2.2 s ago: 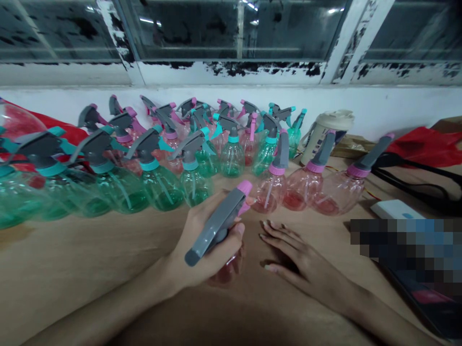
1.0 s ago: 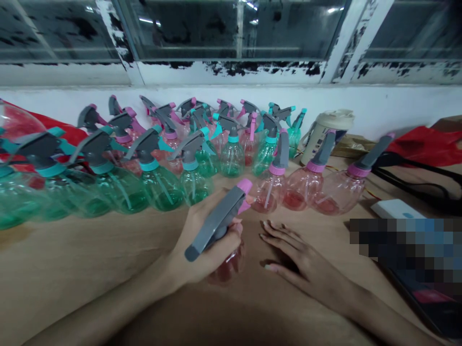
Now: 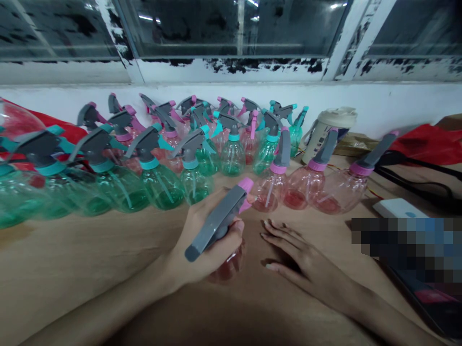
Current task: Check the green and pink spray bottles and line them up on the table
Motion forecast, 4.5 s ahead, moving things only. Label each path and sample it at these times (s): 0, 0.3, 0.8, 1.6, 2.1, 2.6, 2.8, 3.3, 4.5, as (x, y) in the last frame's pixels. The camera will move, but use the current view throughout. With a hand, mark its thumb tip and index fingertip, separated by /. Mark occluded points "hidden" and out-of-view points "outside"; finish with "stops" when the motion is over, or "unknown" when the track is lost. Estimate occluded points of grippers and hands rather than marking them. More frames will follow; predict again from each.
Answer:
pink spray bottle with grey trigger head: (224, 238) (225, 239) (223, 239) (219, 243) (230, 195) (229, 181) (231, 173) stops
pink spray bottle with grey trigger head: (274, 180) (274, 180) (274, 180) (274, 180) (274, 180) (274, 180) (274, 180) (273, 180) (235, 249)
left hand: (237, 222)/(246, 219) (236, 223)/(246, 220) (240, 222)/(251, 205) (242, 249)/(235, 195) (163, 291)/(163, 246) (181, 272)/(188, 235) (193, 265)/(204, 235) (224, 258)/(234, 237) (243, 231)/(249, 214)
right hand: (271, 267)/(261, 237) (271, 267)/(261, 236) (270, 273)/(262, 233) (206, 267)/(223, 228) (221, 202)/(241, 179) (220, 191)/(244, 162) (252, 200)/(265, 178) (267, 183)/(286, 157) (260, 246)/(253, 220)

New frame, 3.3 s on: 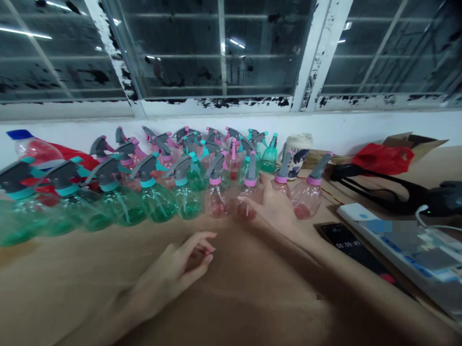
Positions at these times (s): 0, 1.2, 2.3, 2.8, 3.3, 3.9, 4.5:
pink spray bottle with grey trigger head: (249, 193) (210, 242) (209, 236) stops
left hand: (208, 257)/(217, 241) (219, 231)/(224, 218) (219, 230)/(232, 218) (219, 230)/(232, 218) (220, 228)/(225, 222) (218, 227)/(230, 214) (221, 225)/(227, 222)
right hand: (244, 196)/(260, 174) (241, 250)/(236, 228) (244, 261)/(240, 234) stops

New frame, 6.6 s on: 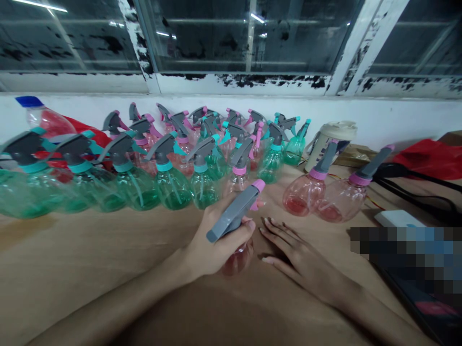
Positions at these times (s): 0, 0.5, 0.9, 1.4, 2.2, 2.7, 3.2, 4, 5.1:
pink spray bottle with grey trigger head: (236, 231) (234, 231) (236, 231) (236, 230) (235, 232) (267, 239) (289, 194) (272, 181) (272, 181)
pink spray bottle with grey trigger head: (308, 185) (308, 185) (308, 185) (308, 185) (308, 185) (308, 185) (308, 185) (316, 177) (293, 237)
left hand: (250, 224)/(260, 217) (245, 223)/(257, 213) (249, 222)/(261, 209) (248, 225)/(261, 209) (247, 227)/(257, 219) (285, 237)/(285, 204) (257, 246)/(259, 215) (243, 254)/(255, 237) (287, 252)/(276, 205)
right hand: (268, 260)/(261, 230) (268, 261)/(261, 231) (268, 262)/(261, 231) (268, 262)/(261, 230) (266, 272)/(257, 245) (254, 290)/(263, 231) (276, 215)/(291, 186) (269, 194)/(286, 171) (281, 259)/(300, 236)

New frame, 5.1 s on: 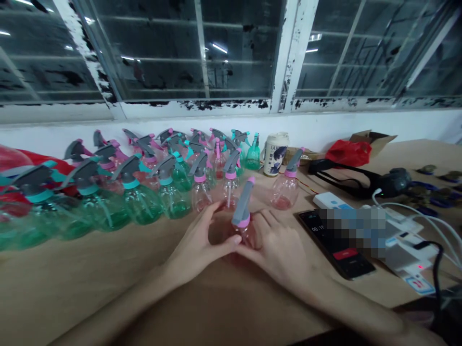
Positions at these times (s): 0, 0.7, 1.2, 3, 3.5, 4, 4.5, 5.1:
pink spray bottle with grey trigger head: (242, 226) (186, 240) (184, 231) stops
left hand: (234, 237)/(226, 203) (201, 219)/(198, 225) (201, 212)/(201, 220) (197, 217)/(199, 216) (201, 216)/(202, 212) (200, 216)/(197, 216) (200, 215)/(199, 213) (205, 211)/(199, 212)
right hand: (231, 244)/(250, 225) (216, 266)/(217, 235) (221, 267)/(218, 236) (226, 261)/(220, 236) stops

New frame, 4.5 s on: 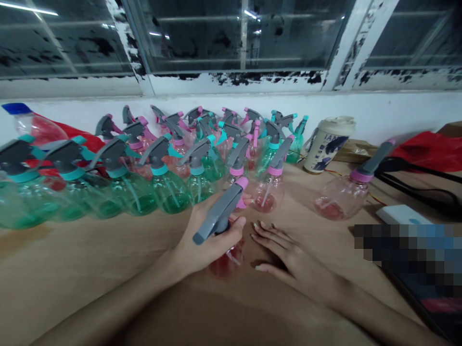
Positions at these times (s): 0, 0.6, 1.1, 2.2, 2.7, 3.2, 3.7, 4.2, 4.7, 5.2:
pink spray bottle with grey trigger head: (224, 235) (225, 236) (225, 236) (225, 236) (225, 235) (225, 235) (225, 235) (256, 233) (288, 231) (318, 229)
left hand: (240, 217)/(240, 214) (249, 214)/(241, 213) (242, 217)/(241, 211) (247, 213)/(244, 214) (245, 218)/(245, 209) stops

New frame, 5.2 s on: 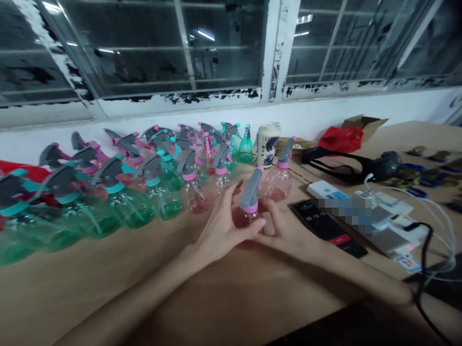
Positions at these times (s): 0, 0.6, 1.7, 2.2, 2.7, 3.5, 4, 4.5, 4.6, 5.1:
pink spray bottle with grey trigger head: (249, 211) (254, 178) (250, 178) stops
pink spray bottle with grey trigger head: (279, 176) (279, 176) (278, 173) (273, 203) (198, 244) (183, 248) stops
left hand: (260, 221)/(245, 184) (225, 250)/(232, 238) (241, 231)/(243, 220) (250, 227)/(246, 201) (215, 227)/(209, 197) (187, 227)/(186, 231) (190, 228)/(192, 226) (193, 228)/(196, 221) (192, 227)/(195, 223) (192, 222)/(195, 225)
right hand: (249, 234)/(250, 206) (254, 186)/(257, 171) (274, 167)/(276, 164) (269, 201)/(269, 196) (185, 264)/(195, 241) (218, 256)/(215, 232) (220, 245)/(214, 234) (223, 249)/(214, 231) stops

